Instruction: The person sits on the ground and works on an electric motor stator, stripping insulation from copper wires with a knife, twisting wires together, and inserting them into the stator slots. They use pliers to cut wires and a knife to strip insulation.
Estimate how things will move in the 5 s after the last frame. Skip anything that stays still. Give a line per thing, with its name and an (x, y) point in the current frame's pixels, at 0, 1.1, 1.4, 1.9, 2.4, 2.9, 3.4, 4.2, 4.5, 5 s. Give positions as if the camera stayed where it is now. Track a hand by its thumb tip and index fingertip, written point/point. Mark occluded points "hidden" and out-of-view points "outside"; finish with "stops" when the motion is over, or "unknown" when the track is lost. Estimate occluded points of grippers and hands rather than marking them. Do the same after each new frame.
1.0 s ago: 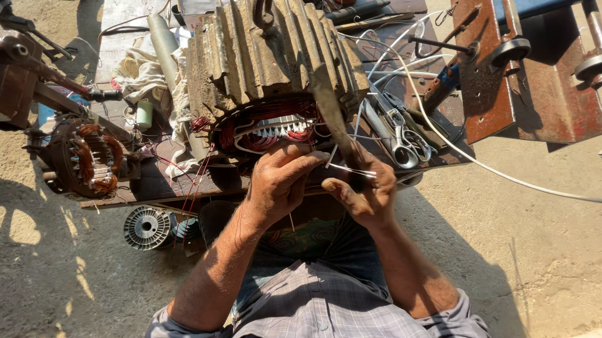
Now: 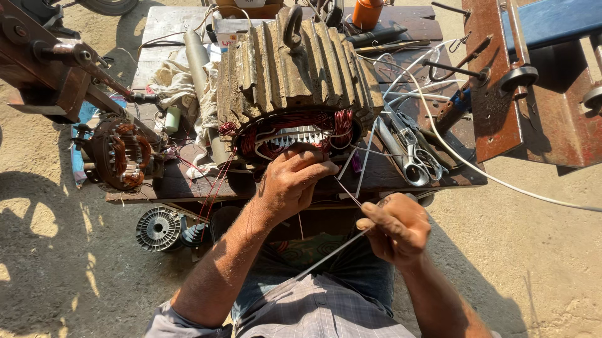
long knife with black handle: (325, 260) (362, 163) (364, 164) (366, 171) (301, 198) (306, 189) (407, 182) (352, 196) (307, 184) (241, 203)
pair of red enamelled copper wires: (215, 188) (215, 188) (215, 188) (215, 188) (215, 188) (215, 188) (215, 188) (225, 185) (253, 197) (277, 196)
stripped copper lead wires: (346, 191) (270, 159) (277, 170) (307, 197) (339, 203) (348, 201) (284, 170) hidden hidden hidden
left hand: (320, 172)/(334, 168) (290, 159)/(308, 154) (302, 166)/(320, 158) (321, 177)/(328, 167) (317, 185)/(332, 170) (321, 185)/(332, 170) (294, 164)/(306, 152) (231, 197)/(224, 179) (250, 180)/(256, 169) (279, 187)/(277, 172)
right hand: (353, 219)/(362, 200) (364, 195)/(374, 173) (366, 197)/(374, 178) (357, 200)/(372, 177) (329, 191)/(319, 177) (332, 187)/(331, 166) (398, 203)/(407, 180) (363, 212)/(365, 191) (314, 201)/(328, 188) (274, 191)/(286, 184)

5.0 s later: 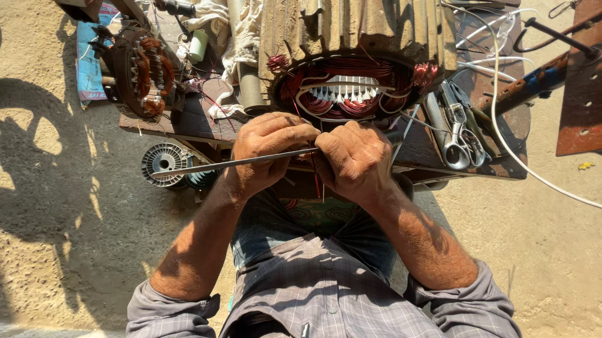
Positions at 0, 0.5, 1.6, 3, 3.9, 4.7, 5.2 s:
long knife with black handle: (268, 158) (320, 188) (327, 225) (323, 159) (301, 171) (335, 239) (304, 190)
pair of red enamelled copper wires: (312, 158) (323, 155) (326, 159) (325, 155) stops
left hand: (312, 147)/(314, 130) (313, 149)/(323, 139) (323, 147)/(326, 139) (312, 146)/(316, 139) stops
right hand: (305, 151)/(321, 145) (338, 179)/(366, 173) (341, 192)/(362, 187) (331, 135)/(351, 148) (317, 164)/(341, 166) (338, 196)/(356, 201) (323, 184)/(333, 183)

